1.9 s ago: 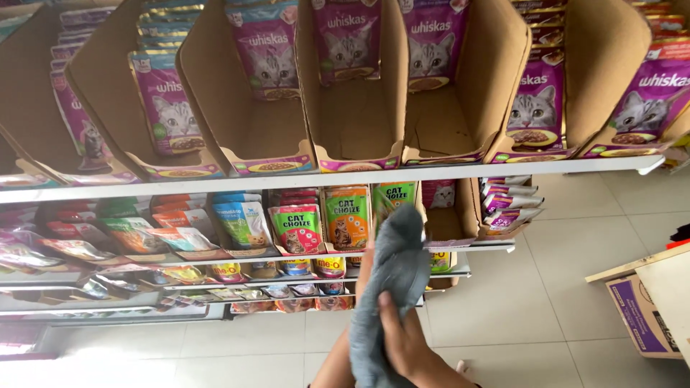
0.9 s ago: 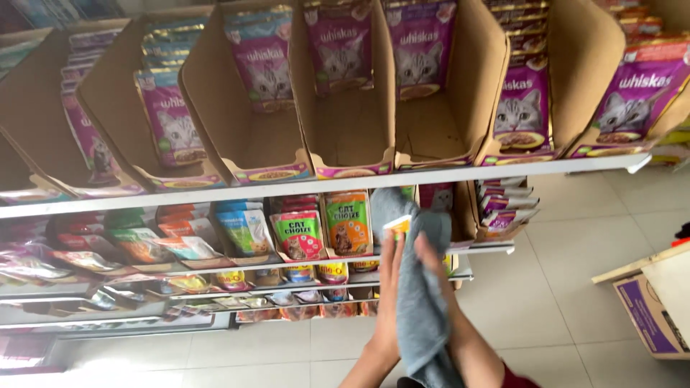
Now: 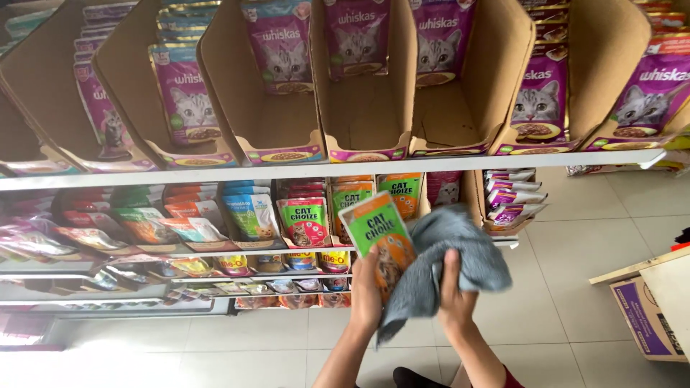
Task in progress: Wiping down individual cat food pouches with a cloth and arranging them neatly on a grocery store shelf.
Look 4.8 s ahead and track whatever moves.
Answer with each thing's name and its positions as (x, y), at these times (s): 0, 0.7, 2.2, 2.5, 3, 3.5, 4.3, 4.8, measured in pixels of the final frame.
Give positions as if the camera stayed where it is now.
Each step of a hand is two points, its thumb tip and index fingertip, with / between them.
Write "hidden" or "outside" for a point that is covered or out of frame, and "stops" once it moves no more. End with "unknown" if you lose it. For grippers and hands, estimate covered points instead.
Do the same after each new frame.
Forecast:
grey-blue cloth: (444, 264) (488, 267) (473, 281) (471, 282) (456, 283) (459, 287) (455, 297) (463, 303)
green-orange Cat Choize pouch: (379, 241) (440, 269) (410, 205) (399, 204) stops
stack of green-orange Cat Choize pouches: (349, 196) (349, 196) (349, 196) (349, 196) (372, 199) (367, 208) (364, 217) (361, 210)
left hand: (370, 249)/(389, 245) (432, 284)/(433, 270) (381, 198)/(412, 179) (377, 204)/(390, 181) (359, 199)/(355, 174) (348, 207)/(352, 178) (355, 228)/(364, 202) (362, 220)/(357, 173)
right hand: (450, 256)/(435, 252) (525, 238)/(514, 236) (513, 259)/(500, 254) (505, 260)/(494, 256) (489, 261)/(479, 255) (494, 265)/(481, 262) (487, 273)/(475, 268) (497, 283)/(484, 278)

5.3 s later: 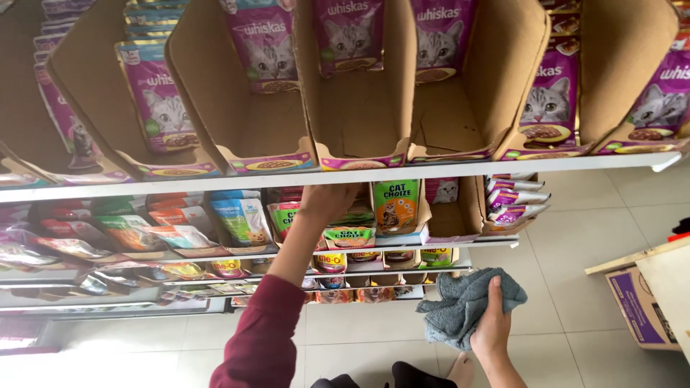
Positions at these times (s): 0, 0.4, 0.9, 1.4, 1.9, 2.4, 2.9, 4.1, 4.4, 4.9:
grey-blue cloth: (466, 305) (447, 305) (437, 300) (436, 295) (440, 300) (443, 300) (437, 258) (408, 244) (396, 263) (405, 288)
stack of green-orange Cat Choize pouches: (349, 232) (352, 229) (345, 218) stops
green-orange Cat Choize pouch: hidden hidden hidden hidden hidden hidden (384, 239) (372, 252) (366, 246) (373, 230)
left hand: (355, 186)/(353, 170) (362, 195)/(348, 200) (343, 168)/(344, 165) (348, 177)/(341, 166) (352, 208)/(354, 182) (347, 171)/(340, 159) (362, 257)/(373, 246) (371, 283)/(390, 268) (364, 268)/(364, 272) (367, 261)/(359, 217)
right hand: (499, 281)/(486, 278) (477, 281)/(464, 276) (467, 277)/(453, 271) (468, 273)/(454, 268) (472, 276)/(459, 270) (474, 277)/(461, 272) (419, 280)/(415, 255) (387, 267)/(390, 248) (400, 253)/(393, 245) (407, 249)/(384, 233)

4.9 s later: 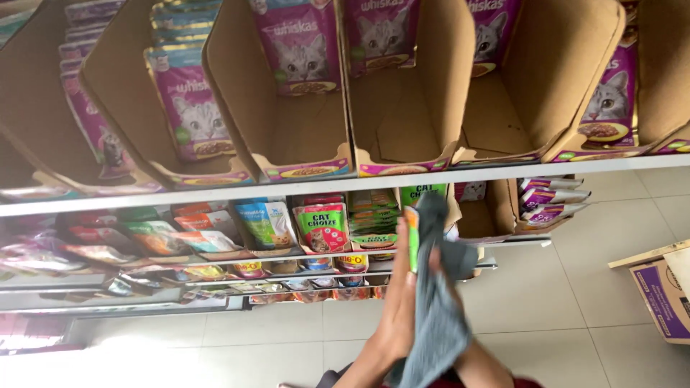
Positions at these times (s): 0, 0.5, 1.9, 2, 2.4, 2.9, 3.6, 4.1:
grey-blue cloth: (438, 296) (428, 273) (457, 307) (461, 308) (460, 309) (459, 311) (472, 268) (436, 289)
green-orange Cat Choize pouch: hidden hidden hidden hidden hidden hidden (396, 217) (412, 253)
left hand: (410, 276)/(396, 228) (418, 283)/(401, 239) (365, 176)/(363, 170) (367, 173)/(364, 172) (381, 178)/(374, 173) (377, 194)/(367, 183) (388, 225)/(388, 213) (419, 271)/(404, 212)
right hand: (439, 256)/(412, 238) (423, 253)/(400, 245) (488, 277)/(471, 271) (489, 280)/(474, 274) (488, 281)/(476, 271) (490, 281)/(476, 273) (479, 282)/(471, 269) (454, 273)/(433, 242)

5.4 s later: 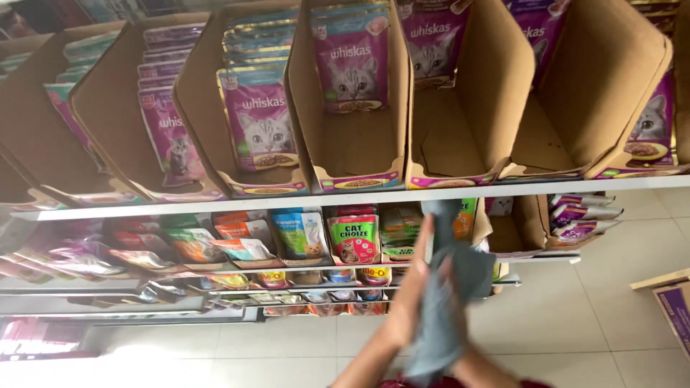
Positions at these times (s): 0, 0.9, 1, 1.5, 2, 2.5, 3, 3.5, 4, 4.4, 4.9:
grey-blue cloth: (447, 291) (452, 274) (454, 303) (429, 279) (402, 300) (412, 282) (418, 275) (480, 279) (486, 294) (477, 297) (460, 304)
green-orange Cat Choize pouch: hidden (452, 290) (435, 282) (394, 230) (389, 236) (398, 232) (369, 240) (422, 280) hidden hidden hidden
left hand: (421, 263)/(426, 218) (462, 337)/(460, 250) (430, 320)/(446, 245) (394, 248)/(377, 196) (385, 256)/(378, 211) (409, 248)/(382, 198) (353, 233)/(371, 224) (425, 282)/(423, 286) (395, 189)/(396, 176) (413, 194)/(405, 194) (421, 231)/(425, 197)
right hand: (437, 266)/(434, 243) (475, 270)/(457, 250) (464, 273)/(440, 257) (440, 284)/(409, 270) (416, 263)/(407, 243) (406, 282)/(394, 273) (400, 285)/(398, 271) (494, 260)/(492, 251) (514, 284)/(511, 274) (504, 284)/(500, 276) (485, 289)/(479, 278)

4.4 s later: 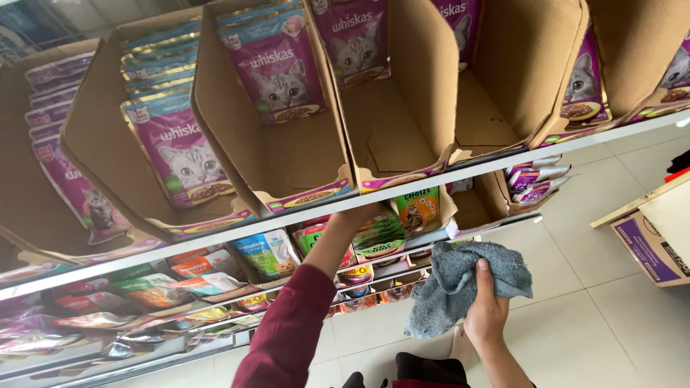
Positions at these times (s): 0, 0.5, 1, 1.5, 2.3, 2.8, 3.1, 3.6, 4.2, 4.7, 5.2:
grey-blue cloth: (461, 283) (446, 294) (436, 298) (443, 289) (386, 281) (379, 272) (391, 255) (397, 257) (413, 261) (422, 294) (430, 290)
green-orange Cat Choize pouch: hidden hidden hidden hidden (351, 265) (348, 244) (358, 272) (376, 302) (404, 299) (381, 264) (401, 289)
left hand: (381, 191)/(373, 192) (395, 227)/(393, 192) (384, 219)/(385, 188) (367, 197)/(374, 184) (336, 289)/(342, 228) (336, 266)/(345, 225) (347, 286)/(367, 265) (359, 302)/(374, 280) (426, 341)/(401, 263) (373, 285)/(348, 246) (405, 309)/(379, 257)
right hand: (485, 266)/(480, 259) (468, 274)/(460, 263) (458, 278)/(448, 268) (465, 280)/(454, 268) (360, 311)/(360, 285) (353, 314)/(357, 265) (369, 267)/(355, 264) (390, 279)/(378, 275) (429, 260)/(426, 240) (436, 273)/(402, 278) (404, 297)/(383, 270)

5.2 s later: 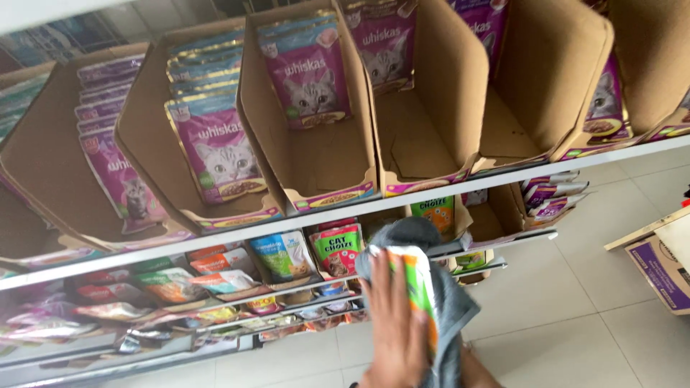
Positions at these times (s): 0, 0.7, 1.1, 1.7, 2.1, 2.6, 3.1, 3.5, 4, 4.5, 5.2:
grey-blue cloth: (442, 296) (446, 311) (467, 298) (468, 329) (472, 328) (458, 325) (461, 284) (436, 281) (422, 274) (409, 275) (412, 299)
green-orange Cat Choize pouch: (416, 289) (395, 264) (397, 216) hidden hidden hidden hidden hidden hidden hidden hidden
green-orange Cat Choize pouch: hidden hidden hidden hidden hidden hidden (387, 223) (397, 285) (395, 255) (387, 247) (380, 271)
left hand: (420, 308)/(395, 258) (374, 246)/(372, 232) (358, 197)/(357, 187) (380, 199)/(377, 186) (389, 194)/(385, 195) (393, 219)/(399, 200) (373, 219)/(372, 210) (382, 286)/(379, 276) (396, 287)/(389, 233) (373, 264)/(384, 225) (367, 280)/(384, 246)
right hand: (415, 301)/(395, 275) (431, 322)/(434, 301) (508, 306)/(502, 296) (495, 311)/(483, 300) (494, 310)/(480, 300) (481, 307)/(465, 299) (451, 295)/(450, 287) (415, 300)/(405, 279) (394, 343)/(399, 308) (390, 326)/(389, 292) (388, 319)/(385, 281)

